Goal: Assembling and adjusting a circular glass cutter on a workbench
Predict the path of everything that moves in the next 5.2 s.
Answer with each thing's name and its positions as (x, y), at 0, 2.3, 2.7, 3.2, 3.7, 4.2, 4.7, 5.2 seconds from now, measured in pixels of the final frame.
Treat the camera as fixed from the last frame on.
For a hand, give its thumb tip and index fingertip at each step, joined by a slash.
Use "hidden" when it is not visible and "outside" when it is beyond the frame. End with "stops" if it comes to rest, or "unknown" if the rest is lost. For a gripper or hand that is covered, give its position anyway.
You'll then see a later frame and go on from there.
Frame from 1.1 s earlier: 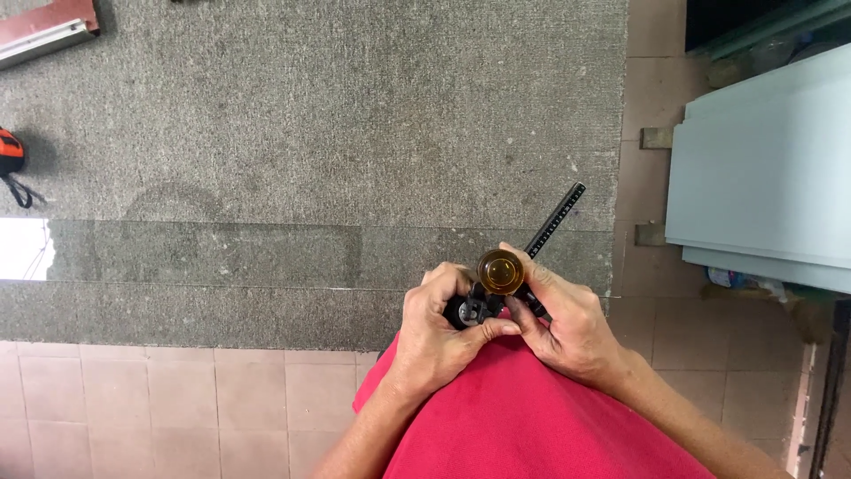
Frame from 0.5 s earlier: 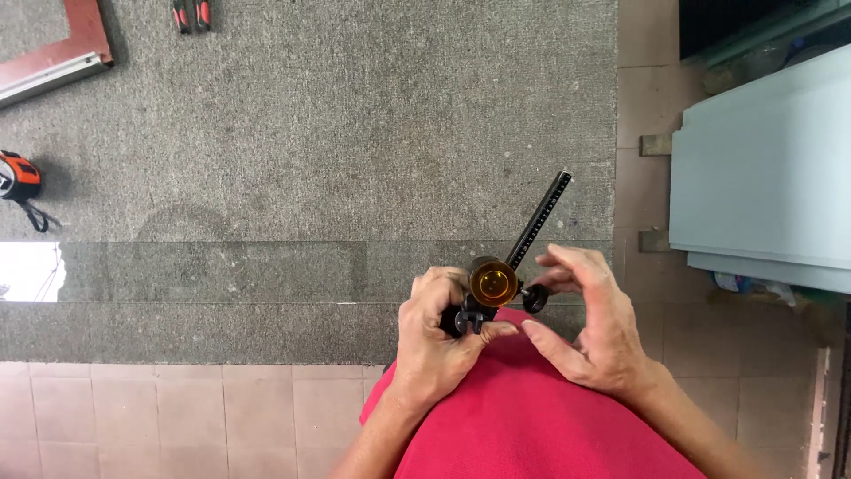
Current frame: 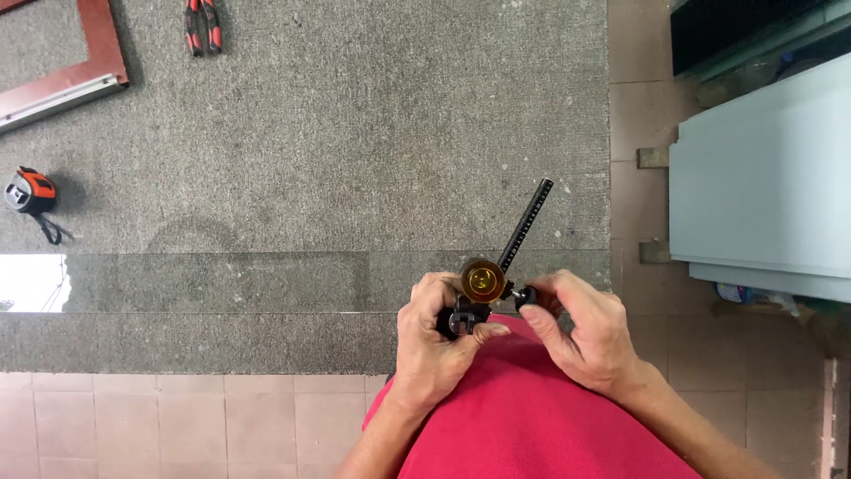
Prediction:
black circular glass cutter with amber knob: (489, 289) (384, 322) (424, 324) (527, 307) (527, 324) (538, 291) (553, 300) (544, 299)
left hand: (510, 328)/(459, 318) (401, 344)/(387, 339) (430, 348)/(420, 345) (520, 334)/(503, 320) (520, 349)/(493, 332) (513, 303)/(512, 272) (519, 315)/(524, 273) (515, 310)/(509, 263)
right hand: (528, 306)/(534, 291) (579, 252)/(614, 241) (542, 277)/(572, 271) (577, 275)/(570, 267) (582, 286)/(580, 284) (596, 284)/(592, 283) (611, 305)/(603, 303) (602, 302)/(596, 296)

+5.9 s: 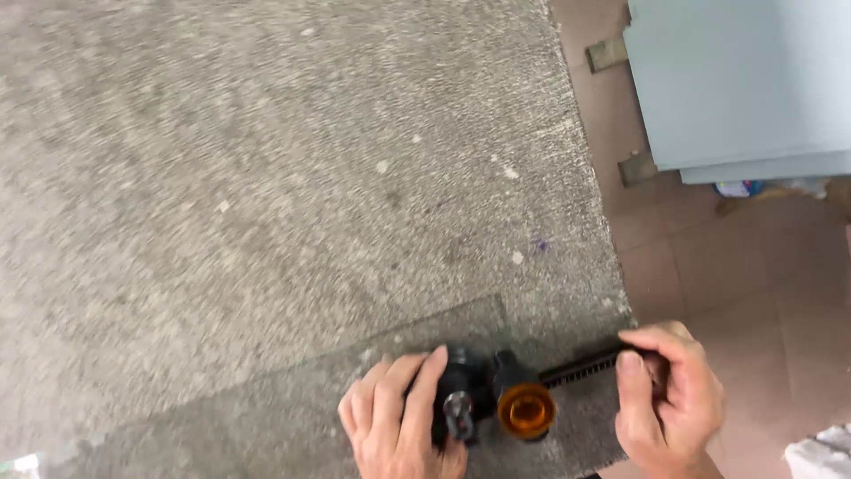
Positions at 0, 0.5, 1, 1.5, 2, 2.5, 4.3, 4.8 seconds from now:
black circular glass cutter with amber knob: (516, 397) (496, 398) (521, 381) (525, 371) (516, 366) (485, 399) (511, 390) (523, 361)
left hand: (451, 399)/(441, 352) (417, 387)/(415, 367) (474, 378)/(435, 341) (463, 408)/(449, 358) (469, 402)/(447, 355) (470, 397)/(447, 350) unknown
right hand: (630, 354)/(628, 339) (612, 391)/(614, 362) (632, 335)/(636, 326) (636, 329)/(645, 318) (571, 452)/(609, 446) (439, 478)/(454, 427) (602, 364)/(616, 360) (587, 357)/(593, 359)

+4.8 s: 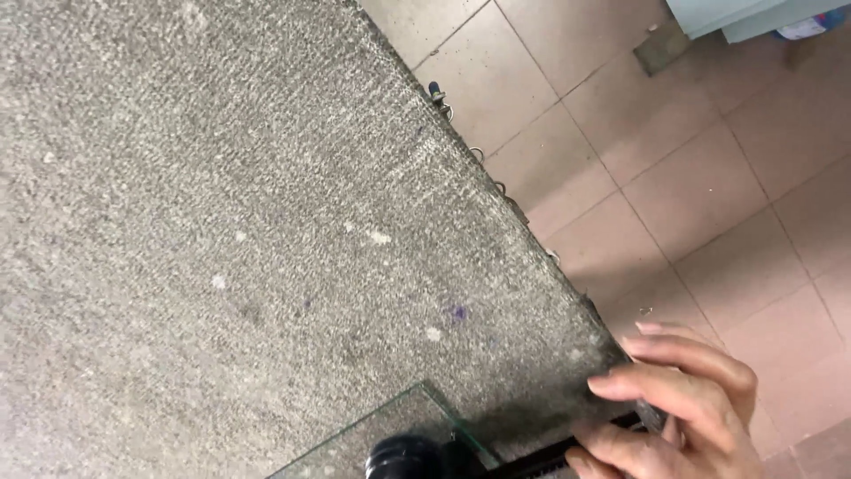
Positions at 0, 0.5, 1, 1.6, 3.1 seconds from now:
black circular glass cutter with amber knob: (472, 466) outside (442, 476) outside (471, 428)
right hand: (554, 446)/(568, 436) (587, 444)/(601, 430) outside outside (484, 413)/(553, 382)

